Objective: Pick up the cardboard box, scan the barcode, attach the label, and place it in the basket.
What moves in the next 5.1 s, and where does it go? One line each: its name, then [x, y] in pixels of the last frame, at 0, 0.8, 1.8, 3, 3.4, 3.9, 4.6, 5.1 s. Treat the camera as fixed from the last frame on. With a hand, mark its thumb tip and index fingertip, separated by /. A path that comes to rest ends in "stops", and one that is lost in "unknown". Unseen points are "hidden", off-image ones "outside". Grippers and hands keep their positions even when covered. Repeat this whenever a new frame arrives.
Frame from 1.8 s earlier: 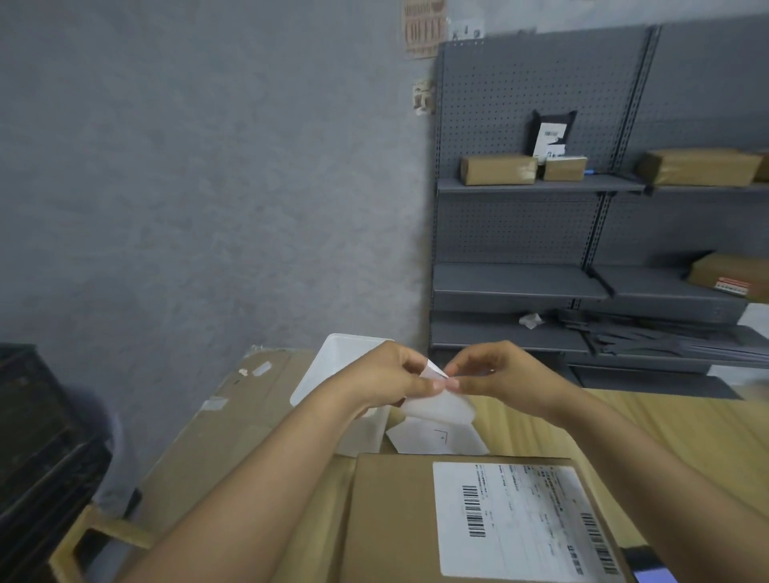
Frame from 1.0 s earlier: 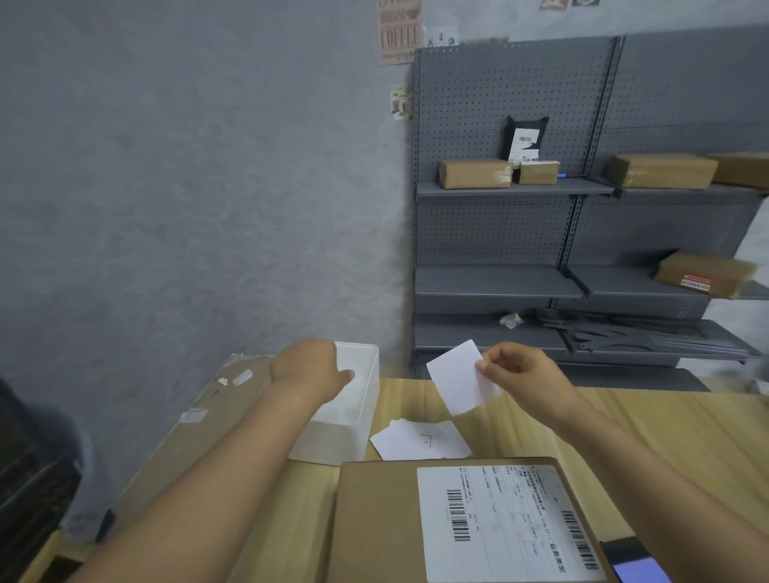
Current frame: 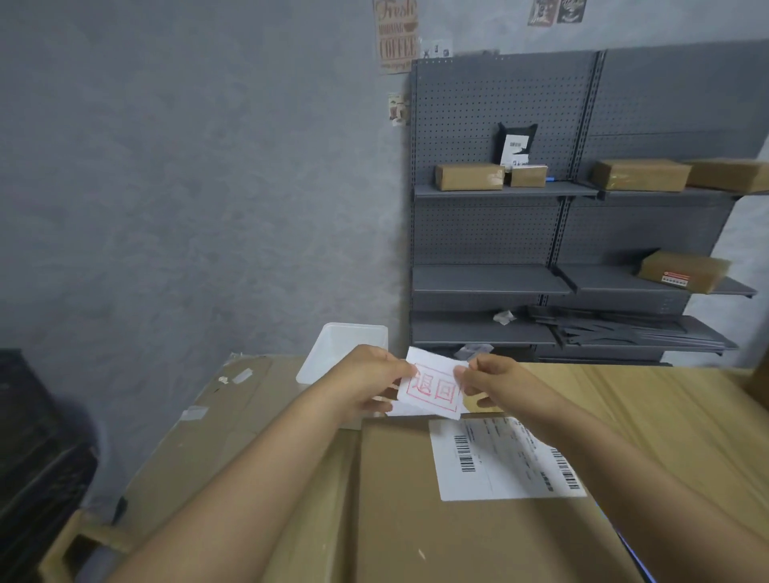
flat plain cardboard box: [481, 511] [481, 511] [498, 526] outside outside outside outside outside
white label with red stamp: [431, 385] [391, 436] [390, 442] outside outside outside outside outside
left hand: [412, 369]/[408, 374] [365, 431]/[355, 434] [372, 473]/[364, 484] outside outside outside outside outside
right hand: [455, 368]/[467, 383] [399, 415]/[417, 399] [559, 468]/[577, 444] outside outside outside outside outside

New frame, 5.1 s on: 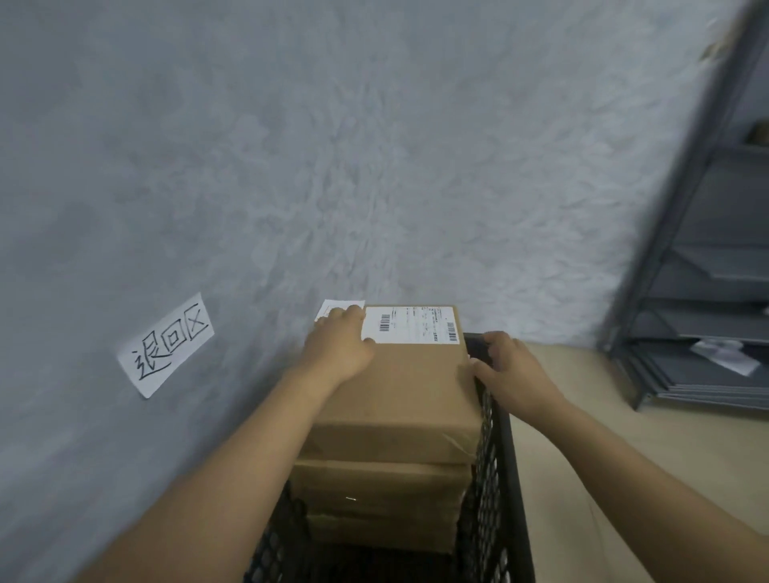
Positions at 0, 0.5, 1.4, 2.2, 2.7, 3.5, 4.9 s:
flat plain cardboard box: [394, 379] [338, 344] stops
white label with red stamp: [340, 308] [398, 338] hidden hidden hidden hidden hidden
left hand: [365, 336]/[360, 310] [768, 404]/[761, 360] unknown
right hand: [471, 357]/[482, 335] outside unknown

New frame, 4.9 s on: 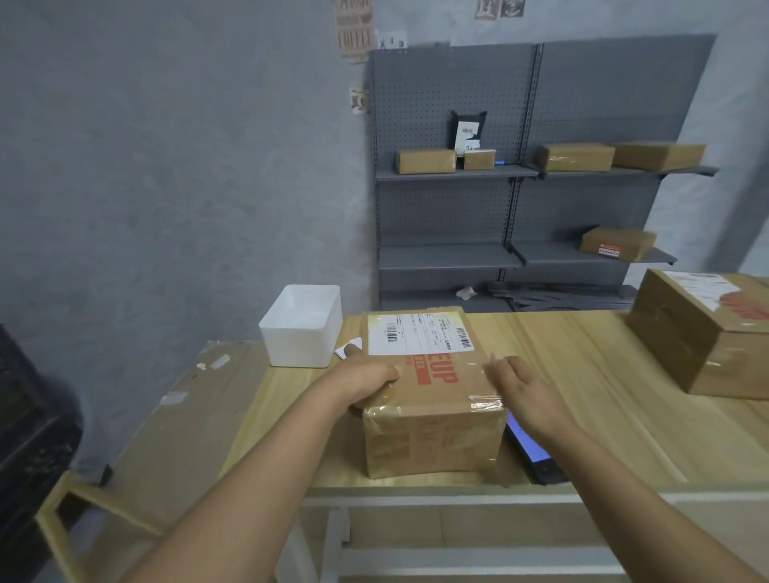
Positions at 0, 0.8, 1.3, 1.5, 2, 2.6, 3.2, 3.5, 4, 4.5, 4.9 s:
taped cardboard box with red EUP print: [430, 387] [427, 387] [427, 390] [427, 388] [426, 388] [427, 388] [434, 403] stops
black handheld barcode scanner: [532, 445] [527, 372] [470, 341] [476, 343] [484, 342] [524, 408] [533, 429] stops
white label with red stamp: hidden hidden hidden hidden hidden hidden hidden hidden hidden [384, 338] [384, 317]
left hand: [395, 367]/[358, 352] [392, 367]/[354, 353] [393, 366]/[355, 350] [390, 366]/[352, 352] [391, 364]/[355, 353] [392, 368]/[360, 354] [355, 337]/[353, 361] [353, 359]/[358, 348] [367, 340]/[373, 342] [367, 336]/[364, 332] [376, 305]/[381, 302]
right hand: [493, 354]/[485, 367] [506, 376]/[543, 368] [465, 374]/[467, 306] [473, 377]/[472, 311] [475, 373]/[492, 330] [499, 414]/[535, 400] [496, 364]/[523, 358] [469, 318]/[469, 319] [441, 330]/[436, 325] [417, 340]/[401, 333] [404, 323]/[397, 320]

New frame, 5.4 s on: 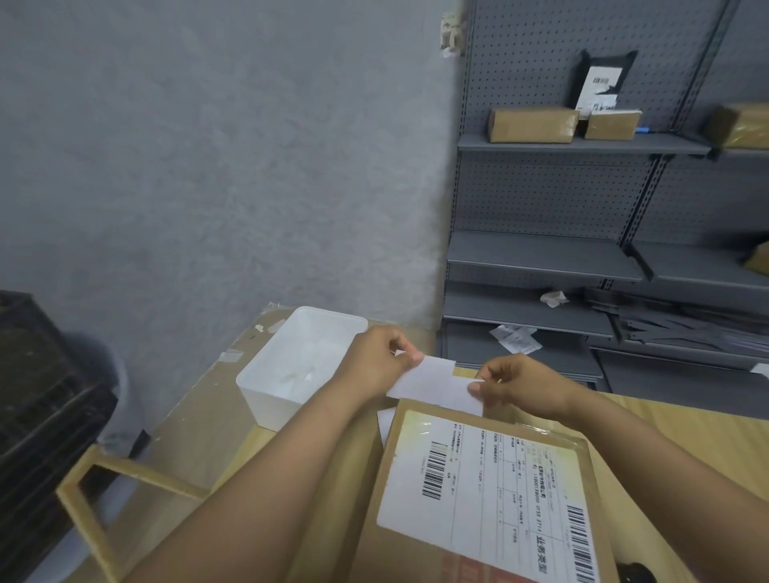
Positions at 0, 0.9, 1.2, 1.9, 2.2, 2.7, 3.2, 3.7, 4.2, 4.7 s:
white label with red stamp: [435, 385] [492, 343] [474, 355] [456, 366] [456, 349] [452, 351] [454, 353] [456, 357] [451, 349] [477, 328]
spare white label with red stamp: [415, 379] [472, 351] [459, 337] hidden hidden hidden hidden hidden hidden [397, 377]
left hand: [419, 353]/[413, 356] [458, 341]/[452, 321] [459, 333]/[451, 321] [433, 332]/[457, 325] [424, 319]/[441, 316] [421, 321]/[435, 327] [429, 324]/[434, 325] [431, 332]/[443, 338] [426, 332]/[442, 332] [392, 379]/[391, 349]
right hand: [469, 386]/[480, 399] [511, 309]/[511, 342] [497, 337]/[470, 366] [474, 348]/[468, 328] [466, 345]/[463, 325] [458, 345]/[461, 316] [463, 341]/[459, 320] [463, 352]/[462, 323] [465, 346]/[462, 327] [506, 313]/[509, 327]

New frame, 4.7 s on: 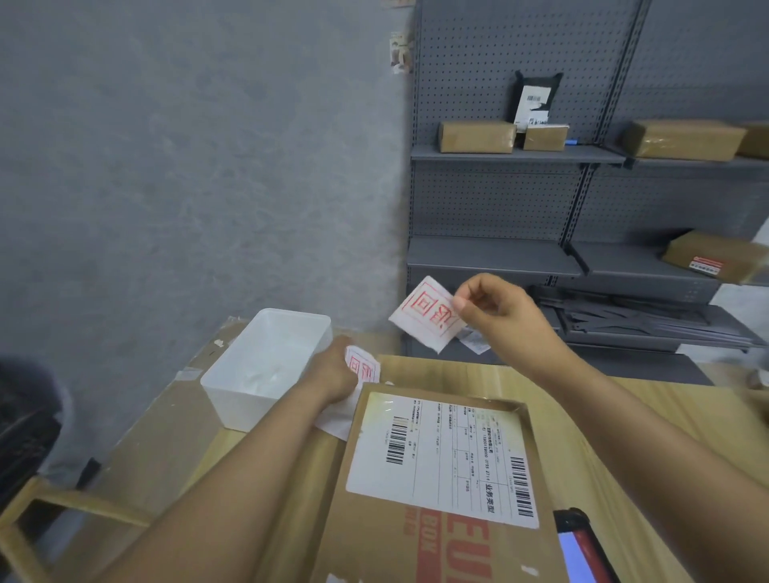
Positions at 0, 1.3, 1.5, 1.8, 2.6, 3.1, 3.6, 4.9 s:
taped cardboard box with red EUP print: [441, 505] [441, 505] [441, 505] [441, 505] [274, 443] outside outside outside
white label with red stamp: [429, 313] [430, 404] [429, 404] [421, 406] [182, 346] outside outside outside
spare white label with red stamp: [361, 367] hidden hidden hidden hidden [389, 397] stops
left hand: [357, 371]/[355, 344] [414, 369]/[417, 369] [412, 391]/[418, 383] [398, 415]/[403, 400] [11, 425]/[58, 488] outside outside outside
right hand: [453, 298]/[456, 309] [435, 379]/[438, 363] [441, 395]/[438, 388] [446, 422]/[439, 403] [305, 412]/[337, 397] outside outside outside

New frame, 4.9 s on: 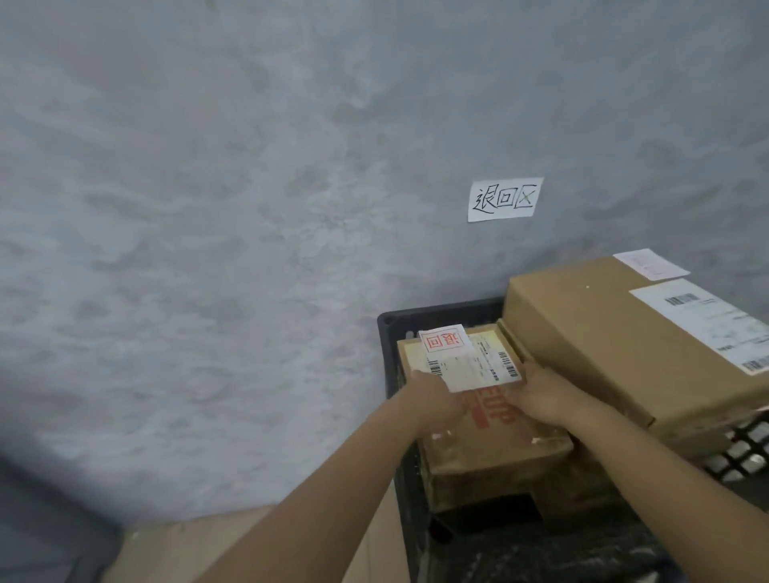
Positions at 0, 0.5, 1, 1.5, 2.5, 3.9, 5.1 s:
taped cardboard box with red EUP print: [483, 415] [469, 442] [473, 450] [473, 450] hidden hidden hidden
white label with red stamp: [443, 340] [445, 378] hidden hidden hidden hidden hidden
left hand: [461, 392]/[455, 362] [480, 438]/[445, 410] [472, 374]/[460, 348] [516, 354]/[514, 320] unknown
right hand: [489, 378]/[484, 367] [476, 423]/[475, 415] [479, 383]/[479, 354] [585, 386]/[581, 331] unknown

